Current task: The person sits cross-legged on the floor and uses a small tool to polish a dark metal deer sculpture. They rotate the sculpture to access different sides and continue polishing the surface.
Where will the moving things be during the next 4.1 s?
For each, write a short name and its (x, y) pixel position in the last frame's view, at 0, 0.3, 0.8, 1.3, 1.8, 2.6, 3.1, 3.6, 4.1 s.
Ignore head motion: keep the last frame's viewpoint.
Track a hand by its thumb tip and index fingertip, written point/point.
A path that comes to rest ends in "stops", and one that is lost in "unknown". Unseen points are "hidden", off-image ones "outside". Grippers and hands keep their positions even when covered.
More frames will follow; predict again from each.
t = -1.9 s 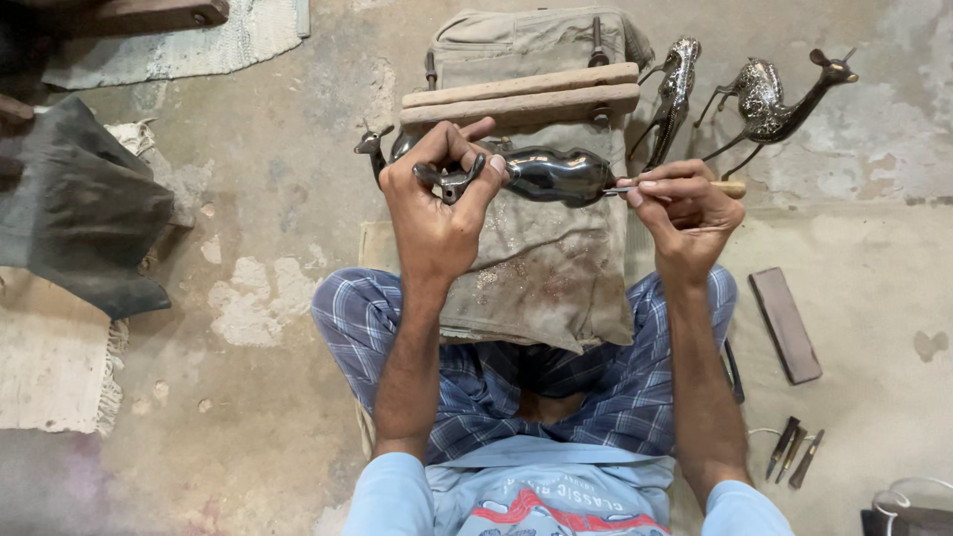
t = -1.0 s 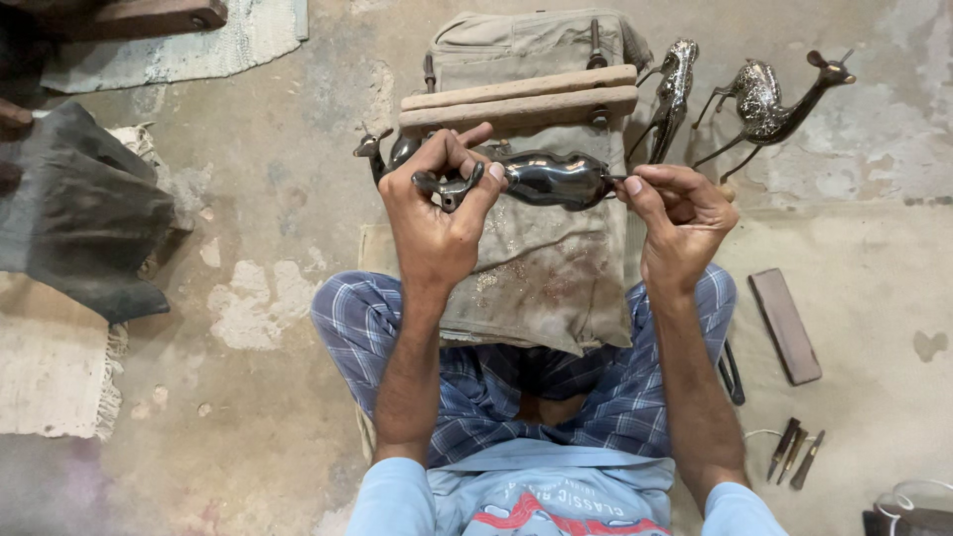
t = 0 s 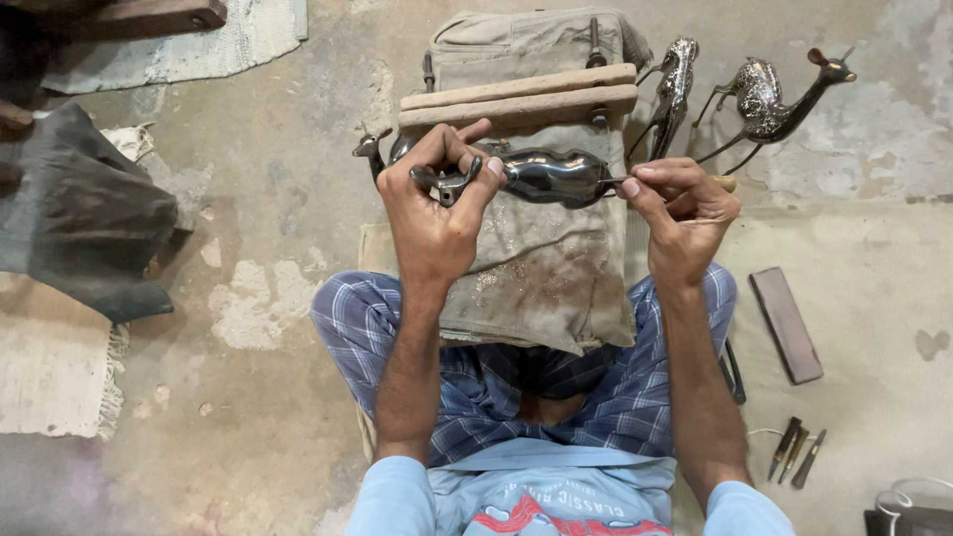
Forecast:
dark polished metal deer sculpture: (532, 174) (533, 169) (531, 176) (510, 204) (508, 197) (508, 204) (508, 201) (506, 198) (504, 190)
small wooden-handled scraping tool: (667, 183) (655, 209) (709, 220) (683, 219) (663, 201) (664, 192) (662, 192) (657, 196) (653, 198)
left hand: (488, 158)/(474, 181) (490, 155)/(470, 175) (490, 150)/(478, 198) (463, 81)/(469, 143) (470, 95)/(463, 113) (475, 111)/(457, 128) (473, 106)/(460, 121) (469, 91)/(459, 109) (462, 72)/(463, 92)
right hand: (632, 181)/(645, 175) (615, 215)/(622, 211) (665, 221)/(675, 217) (640, 221)/(646, 217) (617, 195)/(621, 190) (613, 189)/(622, 180) (615, 190)/(622, 184) (614, 194)/(620, 193) (610, 192)/(614, 193)

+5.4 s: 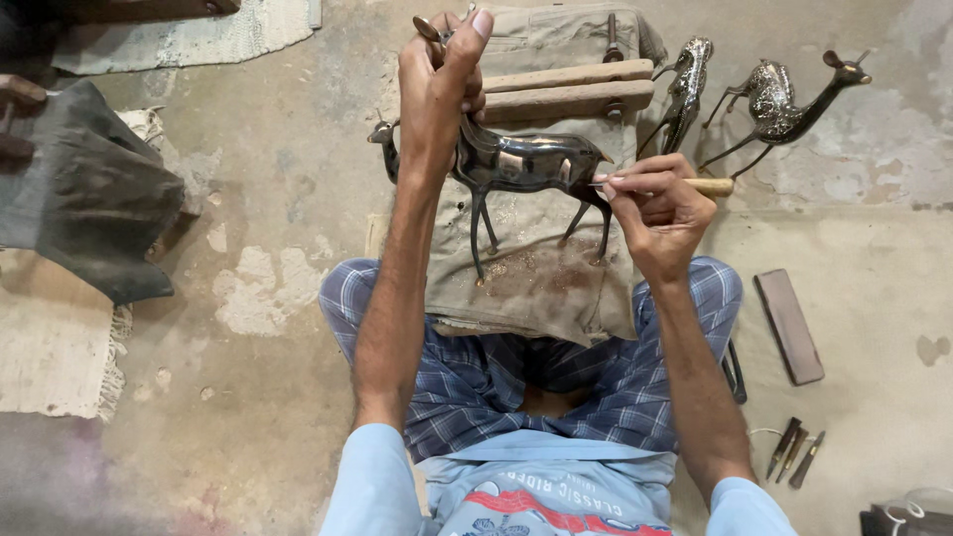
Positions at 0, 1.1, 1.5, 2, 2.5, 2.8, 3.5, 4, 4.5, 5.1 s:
small wooden-handled scraping tool: (663, 185) (680, 183) (663, 183) (662, 179) (661, 183) (658, 181) (653, 180) (650, 182) (648, 179) (649, 165)
left hand: (473, 29)/(470, 65) (471, 35)/(468, 66) (471, 61)/(473, 77) (470, 62)/(473, 77) (469, 54)/(471, 79) (468, 49)/(472, 71) (469, 40)/(463, 78) (464, 32)/(453, 80) (458, 31)/(452, 84) (455, 22)/(454, 71)
right hand: (609, 186)/(617, 186) (629, 191)/(630, 188) (619, 178)/(626, 172) (619, 174)/(626, 168) (617, 179)/(623, 177) (618, 180)/(624, 178) (612, 177)/(619, 175) (608, 178)/(617, 178) (604, 180)/(612, 179) (600, 180)/(602, 179)

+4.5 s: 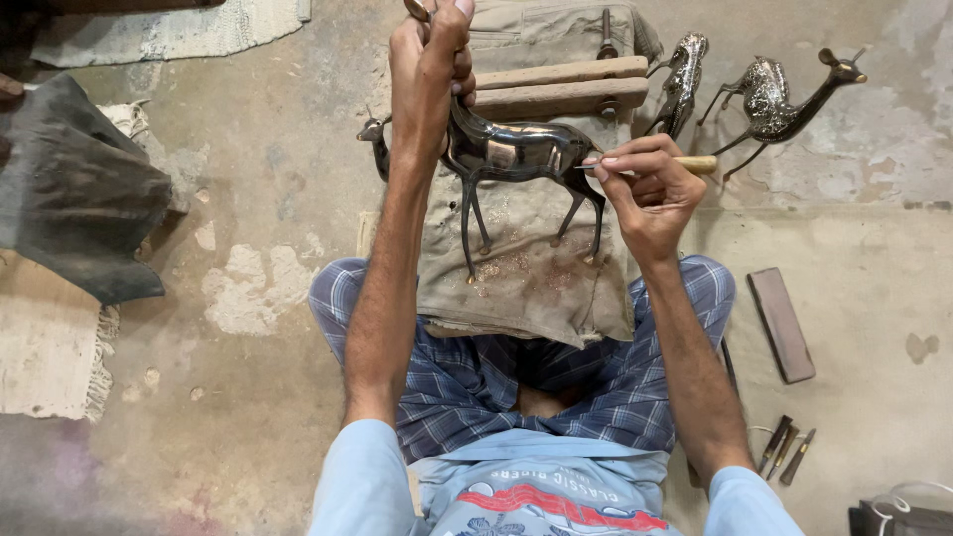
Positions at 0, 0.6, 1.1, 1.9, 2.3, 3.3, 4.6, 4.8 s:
dark polished metal deer sculpture: (506, 150) (503, 147) (500, 147) (502, 142) (506, 153) (529, 163) (538, 167) (539, 165)
small wooden-handled scraping tool: (646, 165) (649, 150) (636, 144) (641, 147) (694, 141) (605, 252) (626, 134) (619, 130)
left hand: (456, 9)/(449, 65) (453, 0)/(451, 52) (448, 6)/(456, 47) (446, 2)/(451, 44) (450, 21)/(452, 57) (440, 41)/(532, 52) (567, 253)/(483, 94) (567, 255)/(484, 96)
right hand: (602, 166)/(610, 165) (598, 165)/(601, 165) (584, 167)/(587, 163) (591, 166)/(590, 167) (653, 146)/(655, 149) (547, 276)/(572, 230) (574, 156)/(576, 144) (568, 152)/(570, 139)

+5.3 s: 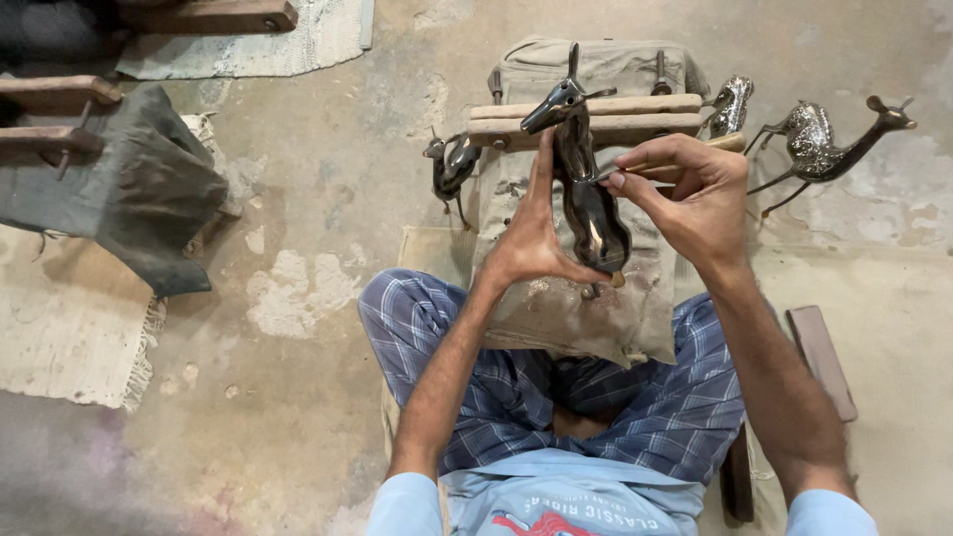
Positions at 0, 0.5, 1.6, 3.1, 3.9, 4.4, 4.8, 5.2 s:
small wooden-handled scraping tool: (670, 158) (671, 156) (669, 157) (675, 185) (682, 202) (690, 215) (693, 224) (696, 238)
right hand: (616, 177)/(622, 160) (616, 175)/(621, 162) (616, 173)/(619, 160) (624, 202)/(629, 192) (629, 221)/(633, 210) (634, 232)/(637, 220) (635, 240)/(640, 228) (641, 259)/(644, 246)

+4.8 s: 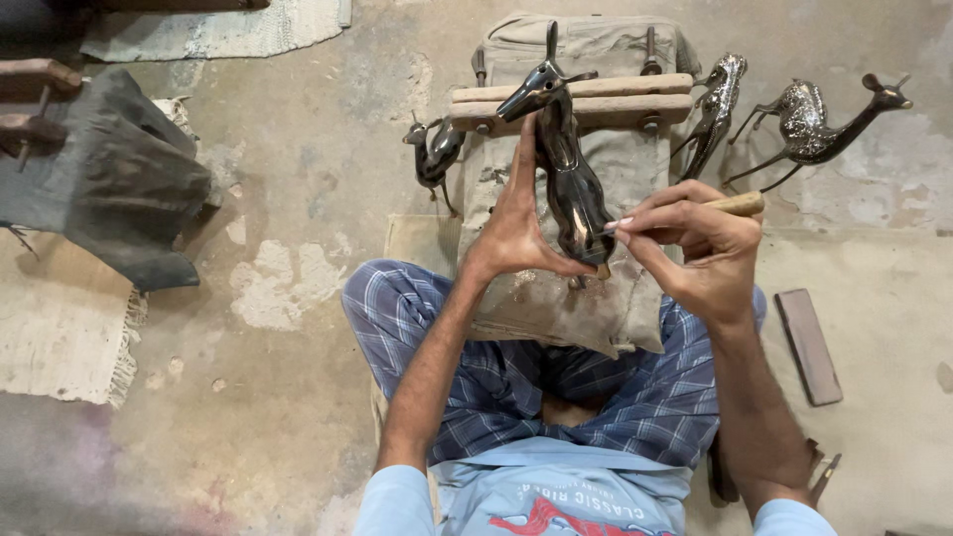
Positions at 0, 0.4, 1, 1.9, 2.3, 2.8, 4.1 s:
small wooden-handled scraping tool: (683, 216) (686, 230) (650, 148) (648, 144) (651, 151) (654, 155) (666, 192)
right hand: (624, 232)/(628, 221) (630, 252)/(633, 240) (596, 161)/(590, 152) (590, 162)/(587, 150) (594, 164)/(585, 154) (597, 172)/(592, 159) (606, 210)/(601, 198)

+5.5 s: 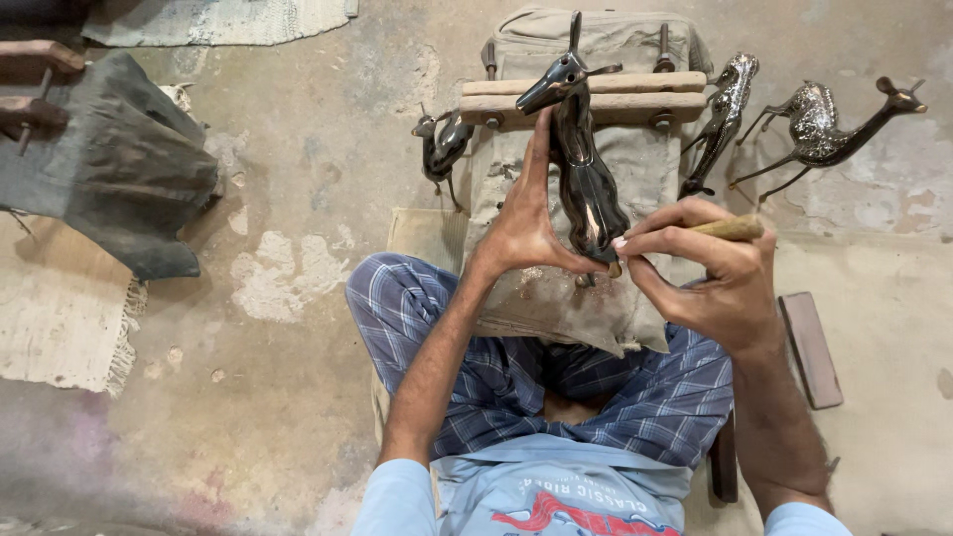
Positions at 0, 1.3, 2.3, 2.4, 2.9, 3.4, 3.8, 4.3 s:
small wooden-handled scraping tool: (686, 237) (672, 146) (677, 154) (674, 154) (679, 170) (679, 181) (684, 185) (689, 193)
right hand: (633, 255)/(628, 243) (625, 154)/(629, 140) (629, 170)/(634, 157) (628, 167)/(633, 154) (633, 186)/(637, 178) (635, 196)/(640, 188) (640, 200)/(645, 193) (641, 212)/(648, 203)

